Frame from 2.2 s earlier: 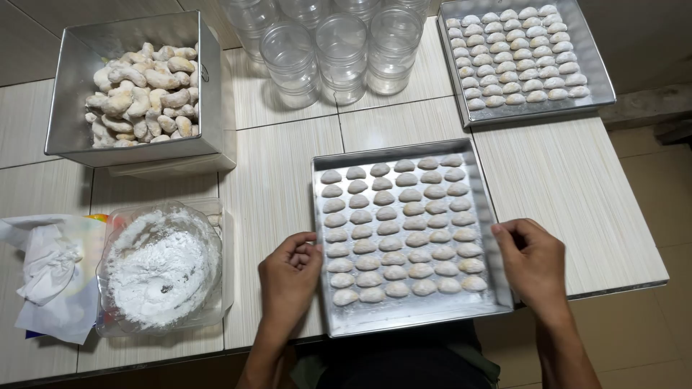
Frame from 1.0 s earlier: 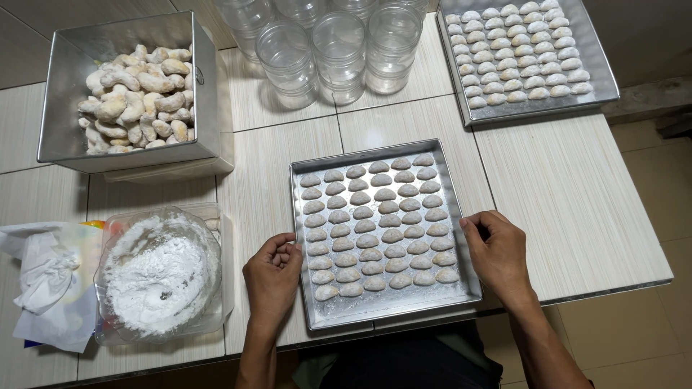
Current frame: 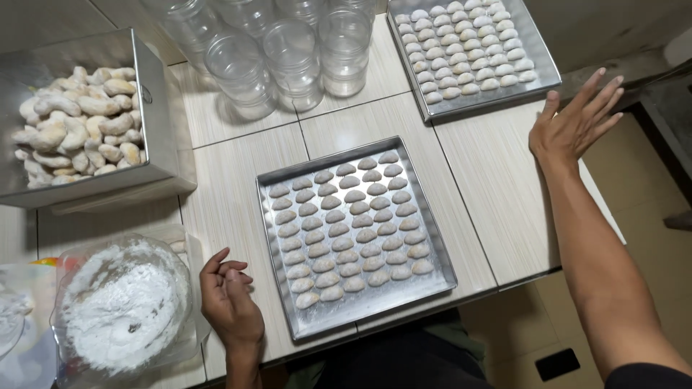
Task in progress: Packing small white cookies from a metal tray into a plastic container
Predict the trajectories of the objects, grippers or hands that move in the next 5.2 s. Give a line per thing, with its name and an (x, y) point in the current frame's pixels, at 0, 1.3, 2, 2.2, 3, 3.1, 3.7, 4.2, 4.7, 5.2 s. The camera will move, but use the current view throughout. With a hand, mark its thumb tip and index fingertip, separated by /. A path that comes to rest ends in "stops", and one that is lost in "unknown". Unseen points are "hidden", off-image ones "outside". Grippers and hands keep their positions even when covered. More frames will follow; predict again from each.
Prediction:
clear plastic jar: (238, 70) (238, 70) (234, 65) (222, 69) (343, 254) (341, 255) (367, 268) (361, 267) (371, 274) (355, 282)
clear round plastic lid: (231, 55) (231, 55) (230, 54) (219, 58) (348, 244) (348, 247) (380, 254) (379, 254) (384, 263) (378, 266)
left hand: (230, 274)/(227, 251) (248, 128)/(211, 108) (261, 68)/(185, 38) (249, 72)/(169, 52) (363, 292)/(296, 214) (367, 295)/(294, 218) (410, 283)/(361, 262) (403, 286)/(353, 260) (406, 326)/(404, 299) (375, 334)/(319, 260)
right hand: (556, 89)/(604, 70) (602, 139)/(587, 89) (535, 135)/(477, 115) (535, 134)/(475, 113) (457, 171)/(389, 148) (445, 183)/(376, 156) (420, 243)/(367, 186) (411, 242)/(363, 194) (408, 238)/(364, 192) (409, 280)/(392, 168)

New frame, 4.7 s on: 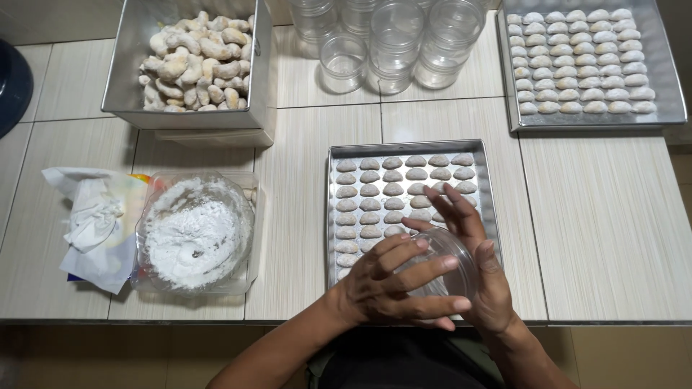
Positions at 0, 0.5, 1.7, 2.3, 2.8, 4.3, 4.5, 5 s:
clear plastic jar: (430, 270) (427, 271) (364, 212) (312, 127) (304, 137) (294, 140) (292, 139) (345, 154)
clear round plastic lid: (450, 263) (451, 266) (532, 214) (527, 184) (498, 181) (447, 188) stops
small white cookie: (346, 165) (346, 165) (346, 165) (346, 165) (346, 165) (339, 166) (338, 166) (353, 148)
left hand: (455, 330)/(463, 303) (437, 324)/(402, 239) (327, 190)/(383, 189) (274, 120)/(326, 90) (261, 127)/(308, 96) (257, 134)/(286, 96) (256, 135)/(285, 97) (314, 130)/(358, 130)
right hand: (491, 244)/(447, 190) (494, 281)/(490, 172) (489, 250)/(573, 158) (495, 182)/(535, 134) (493, 188)/(522, 139) (355, 169)/(347, 159) (355, 169)/(349, 160) (363, 155)/(358, 144)

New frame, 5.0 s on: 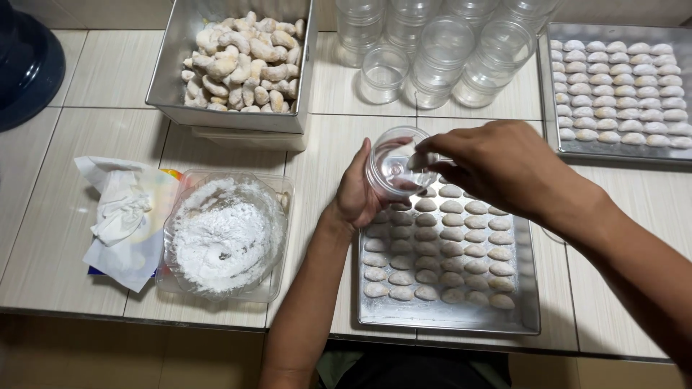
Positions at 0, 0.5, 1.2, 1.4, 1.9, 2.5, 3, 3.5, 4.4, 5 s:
clear plastic jar: (399, 165) (412, 186) (404, 182) (377, 155) (361, 146) (364, 148) (367, 149) (389, 158) (401, 183) (403, 185)
small white cookie: (416, 160) (391, 162) (362, 165) (355, 165) (344, 163) (347, 163) (350, 164) (365, 167) hidden hidden
small white cookie: (380, 190) (380, 190) (380, 190) (380, 190) (380, 190) (380, 190) (384, 189) (433, 131) hidden hidden
left hand: (368, 138)/(411, 141) (390, 152)/(430, 174) (376, 146)/(420, 162) (346, 138)/(385, 129) (330, 138)/(367, 120) (329, 138)/(368, 122) (332, 138)/(372, 122) (358, 138)/(402, 140) (384, 148)/(426, 177) (385, 151)/(425, 178)
right hand: (430, 168)/(425, 157) (421, 170)/(423, 182) (415, 174)/(415, 172) (455, 171)/(456, 164) (405, 209)/(403, 194) (389, 193)/(395, 186) (388, 194)/(391, 185) (437, 143)/(439, 125) (398, 203)/(405, 198) (403, 193)/(402, 188)

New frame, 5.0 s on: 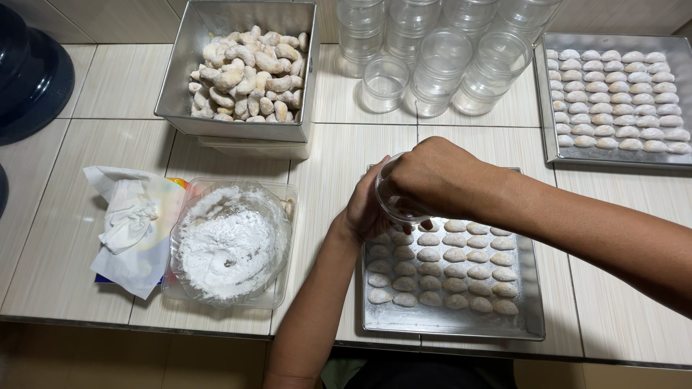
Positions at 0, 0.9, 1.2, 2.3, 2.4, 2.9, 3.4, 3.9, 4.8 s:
clear plastic jar: (407, 190) (367, 159) (359, 154) (367, 156) (367, 156) (367, 155) (396, 171) (410, 191) (409, 191)
small white cookie: hidden (349, 169) (343, 167) (348, 169) (349, 169) (350, 168) (374, 177) hidden hidden
small white cookie: hidden (363, 176) (361, 172) (363, 172) (364, 173) (366, 173) (384, 186) hidden hidden
small white cookie: (383, 208) (383, 208) (383, 208) (380, 203) (380, 203) (384, 194) (444, 150) hidden hidden
left hand: (389, 157)/(429, 183) (339, 143)/(380, 134) (332, 143)/(370, 131) (334, 145)/(370, 133) (334, 145)/(371, 134) (338, 144)/(376, 131) (370, 147)/(415, 153) (386, 158)/(427, 179) (389, 159)/(425, 181)
right hand: (407, 199)/(406, 193) (450, 212)/(458, 217) (436, 234)/(440, 229) (391, 212)/(387, 203) (390, 208)/(386, 203) (391, 202)/(392, 190) (454, 162)/(451, 145) (423, 182)/(425, 183) (431, 173)/(422, 184)

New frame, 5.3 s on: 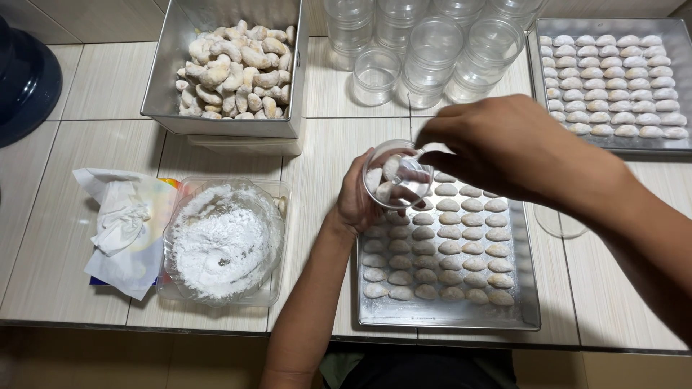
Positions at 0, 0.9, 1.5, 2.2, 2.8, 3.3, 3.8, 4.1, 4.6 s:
clear plastic jar: (396, 176) (365, 149) (367, 149) (385, 160) (407, 188) (408, 190) (406, 188) (406, 188) (406, 178)
small white cookie: (373, 179) (351, 166) (352, 166) (364, 171) hidden hidden hidden hidden (383, 182)
small white cookie: (383, 192) (367, 169) (368, 170) (377, 179) hidden hidden hidden hidden (394, 194)
small white cookie: (390, 168) (357, 146) (358, 147) (377, 155) hidden hidden hidden hidden (399, 168)
small white cookie: (375, 217) (375, 217) (375, 218) (444, 135) hidden hidden hidden hidden (408, 194)
left hand: (374, 148)/(416, 155) (336, 146)/(369, 124) (335, 146)/(369, 124) (357, 143)/(399, 138) (387, 158)/(416, 179) (394, 160)/(415, 176) (394, 157)/(414, 181) (389, 151)/(417, 181) (382, 155)/(419, 151)
right hand: (434, 158)/(426, 152) (400, 224)/(395, 214) (390, 219)/(384, 212) (453, 148)/(450, 129) (417, 196)/(427, 199) (419, 198)/(422, 194) (417, 184)/(416, 188) (416, 179)/(418, 188) (420, 180)/(428, 168)

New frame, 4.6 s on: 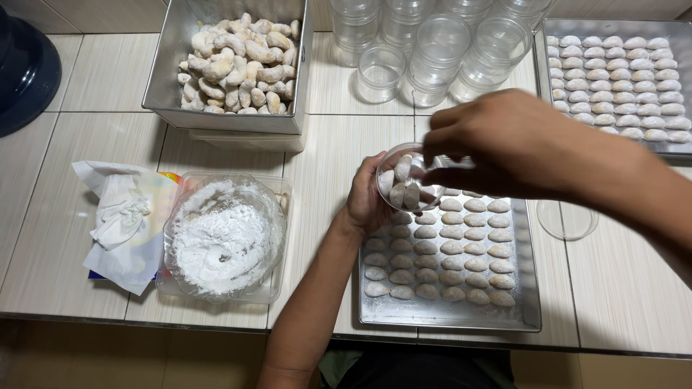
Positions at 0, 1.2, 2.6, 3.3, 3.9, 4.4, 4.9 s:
clear plastic jar: (410, 178) (375, 148) (384, 146) (382, 145) (382, 146) (383, 152) (379, 154)
small white cookie: (386, 183) (363, 168) (374, 167) hidden hidden (372, 170) (368, 169)
small white cookie: (397, 194) (379, 167) (388, 163) hidden hidden (388, 167) (383, 167)
small white cookie: (402, 169) (360, 148) (369, 149) hidden hidden (367, 150) (365, 151)
small white cookie: (411, 194) (387, 157) hidden hidden hidden (395, 156) (392, 157)
small white cookie: (378, 231) (376, 231) (380, 139) hidden hidden (375, 141) (374, 141)
left hand: (385, 155)/(423, 151) (339, 143)/(369, 120) (346, 139)/(375, 122) (351, 146)/(379, 126) (348, 142)/(379, 125) (344, 140)/(379, 139) (346, 141)/(381, 127)
right hand: (425, 182)/(433, 170) (390, 236)/(385, 227) (389, 148)/(391, 138) (380, 143)/(381, 130) (387, 148)/(386, 134) (448, 230)/(452, 236) (442, 258)/(450, 257)

